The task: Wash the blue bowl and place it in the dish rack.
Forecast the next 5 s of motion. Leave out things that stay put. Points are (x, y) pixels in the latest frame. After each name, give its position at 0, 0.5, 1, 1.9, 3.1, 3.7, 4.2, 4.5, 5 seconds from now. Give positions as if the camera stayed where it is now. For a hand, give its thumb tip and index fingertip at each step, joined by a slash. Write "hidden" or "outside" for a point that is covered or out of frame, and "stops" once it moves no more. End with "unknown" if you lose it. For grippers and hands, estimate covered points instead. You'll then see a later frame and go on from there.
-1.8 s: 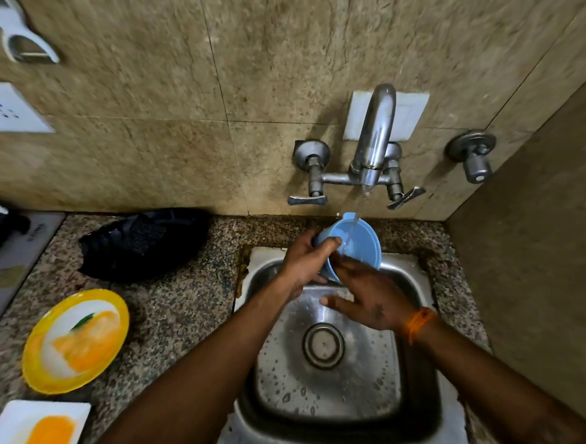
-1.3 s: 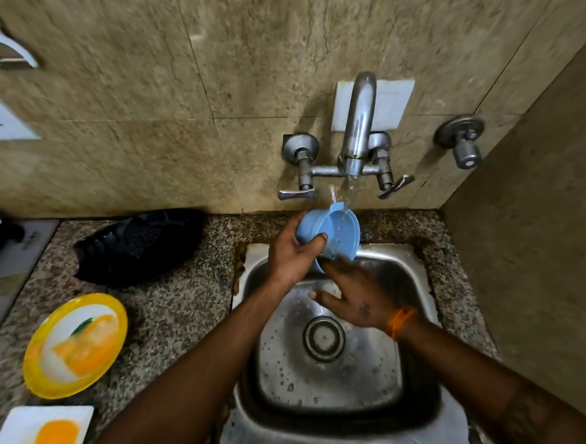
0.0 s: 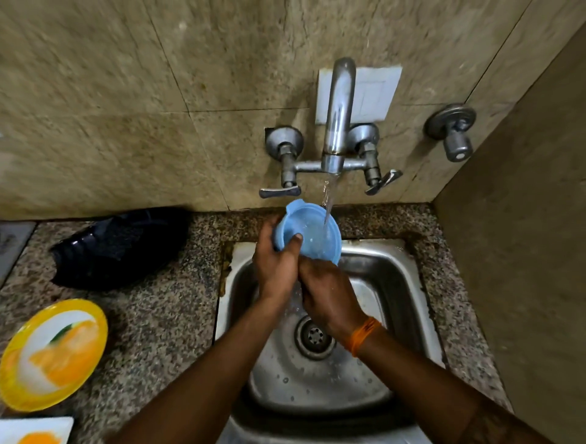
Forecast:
blue plastic bowl: (309, 233) (312, 238) (309, 237) (318, 325) hidden (330, 269) (327, 260) (333, 251) (318, 246)
left hand: (304, 239)/(290, 222) (298, 239)/(293, 227) (287, 232)/(289, 233) (290, 302)/(303, 300) (301, 255)/(312, 257) (338, 238)/(336, 229) (336, 202)/(337, 230) (306, 223)/(321, 227) (292, 245)/(303, 239)
right hand: (305, 283)/(293, 265) (308, 281)/(300, 267) (308, 271)/(307, 264) (349, 304)/(326, 303) (281, 228)/(302, 239) (338, 247)/(330, 258) (365, 244)/(340, 259) (373, 229)/(344, 235) (350, 213)/(341, 232)

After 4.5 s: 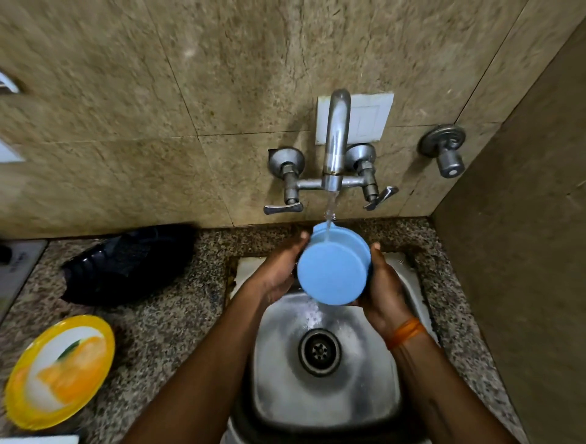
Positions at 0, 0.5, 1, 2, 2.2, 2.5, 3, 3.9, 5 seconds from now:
blue plastic bowl: (334, 265) (319, 260) (314, 248) (303, 271) (307, 290) (295, 289) (311, 286) (321, 281) (322, 308)
left hand: (307, 238)/(322, 241) (295, 260)/(305, 254) (296, 265)/(303, 253) (289, 282)/(297, 276) (288, 295)/(297, 285) (297, 291)/(302, 279) (296, 291)/(302, 274) (316, 299)/(325, 284) (298, 313)/(303, 307)
right hand: (372, 243)/(345, 249) (350, 228)/(341, 246) (288, 278)/(288, 242) (296, 283)/(323, 238) (305, 324)/(310, 264) (291, 309)/(300, 269) (314, 238)/(308, 265) (372, 202)/(377, 186) (365, 223)/(378, 193)

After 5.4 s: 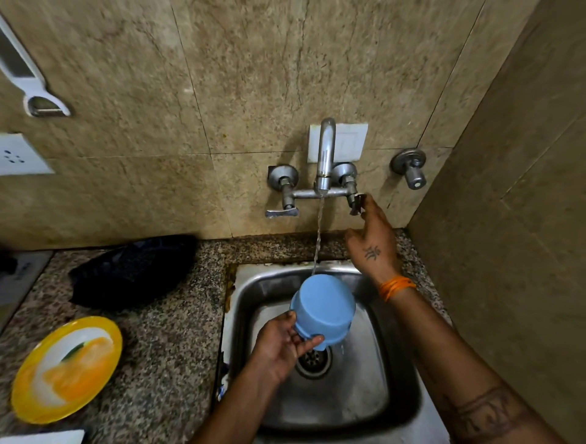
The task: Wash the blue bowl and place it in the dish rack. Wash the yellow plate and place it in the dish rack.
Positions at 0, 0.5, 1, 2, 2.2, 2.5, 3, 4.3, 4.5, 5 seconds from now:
blue plastic bowl: (323, 309) (320, 314) (312, 339) outside outside outside outside hidden hidden hidden
yellow-rimmed plate: (67, 370) (67, 370) (67, 370) (67, 370) (67, 370) (67, 370) (67, 370) (251, 301) (298, 280) (320, 270)
left hand: (299, 317)/(305, 314) (288, 314)/(293, 304) (289, 333)/(283, 312) outside outside outside outside (214, 320)/(215, 309) (265, 297)/(267, 282) (291, 284)/(293, 268)
right hand: (349, 229)/(364, 195) (337, 302)/(332, 293) (323, 321)/(322, 315) outside outside outside outside (314, 264)/(311, 257) (348, 222)/(365, 215) (352, 205)/(357, 207)

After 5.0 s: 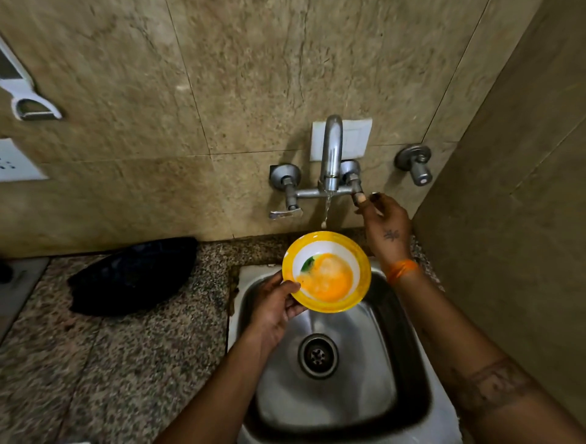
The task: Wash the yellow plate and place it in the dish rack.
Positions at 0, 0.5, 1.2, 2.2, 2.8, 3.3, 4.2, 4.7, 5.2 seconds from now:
yellow-rimmed plate: (326, 271) (339, 288) (314, 280) (310, 267) (303, 274) (304, 264) (301, 276) (308, 292) (305, 319)
left hand: (297, 286)/(298, 270) (303, 293)/(309, 287) (284, 275)/(291, 270) (281, 247)/(282, 242) (276, 263)/(284, 264) (299, 271)/(288, 261) (276, 270)/(263, 262) (262, 273)/(278, 273) (269, 284)/(282, 292)
right hand: (359, 204)/(363, 206) (305, 303)/(320, 278) (309, 325)/(325, 291) (346, 304)/(325, 286) (322, 319)/(311, 300) (313, 317)/(297, 304) (337, 293)/(325, 291) (337, 301)/(331, 299) (334, 328)/(328, 326)

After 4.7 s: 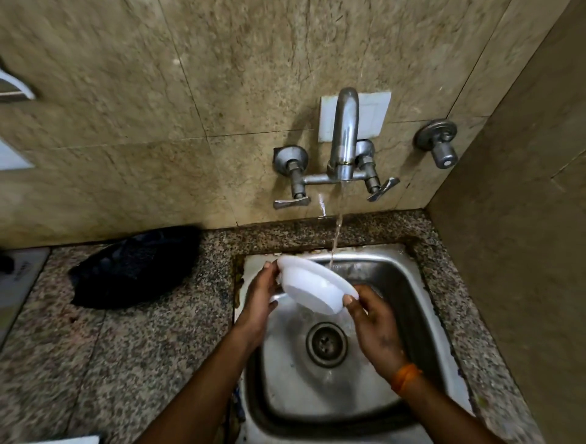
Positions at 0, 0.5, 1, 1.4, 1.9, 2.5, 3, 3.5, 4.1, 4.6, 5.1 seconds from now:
yellow-rimmed plate: (316, 285) (313, 313) (322, 295) (336, 254) (318, 244) (348, 245) (324, 242) (324, 242) (326, 264) (318, 257) (309, 276)
left hand: (267, 265)/(284, 264) (275, 276)/(289, 285) (283, 269)/(302, 280) (311, 237)/(315, 238) (296, 226)/(302, 224) (315, 227)/(319, 224) (298, 223)/(304, 214) (310, 251)/(304, 237) (295, 243)/(302, 243) (283, 242)/(294, 247) (274, 256)/(287, 259)
right hand: (348, 296)/(341, 294) (344, 323)/(338, 319) (330, 342)/(328, 318) (312, 284)/(305, 265) (313, 274)/(321, 245) (309, 268)/(313, 240) (305, 299)/(309, 266) (330, 288)/(317, 274) (319, 303)/(321, 260) (333, 304)/(317, 288) (344, 305)/(328, 289)

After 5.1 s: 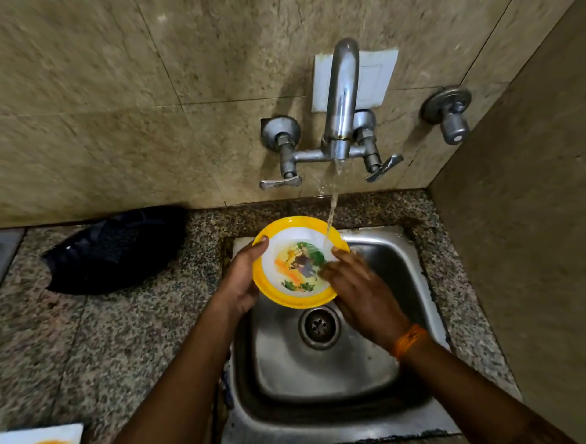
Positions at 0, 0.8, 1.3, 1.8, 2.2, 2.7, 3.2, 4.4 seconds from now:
yellow-rimmed plate: (300, 262) (309, 274) (321, 292) (323, 255) (313, 266) (336, 248) (330, 255) (301, 232)
left hand: (263, 240)/(277, 243) (272, 243)/(289, 240) (286, 284)/(296, 276) (303, 265)/(309, 255) (295, 249)/(304, 246) (363, 216)/(344, 205) (290, 240)/(298, 235) (282, 248)/(291, 243)
right hand: (337, 293)/(320, 276) (333, 294)/(335, 288) (358, 276)/(348, 279) (293, 273)/(303, 234) (301, 262)/(308, 230) (369, 239)/(351, 248) (371, 224)/(356, 243) (296, 274)/(321, 233)

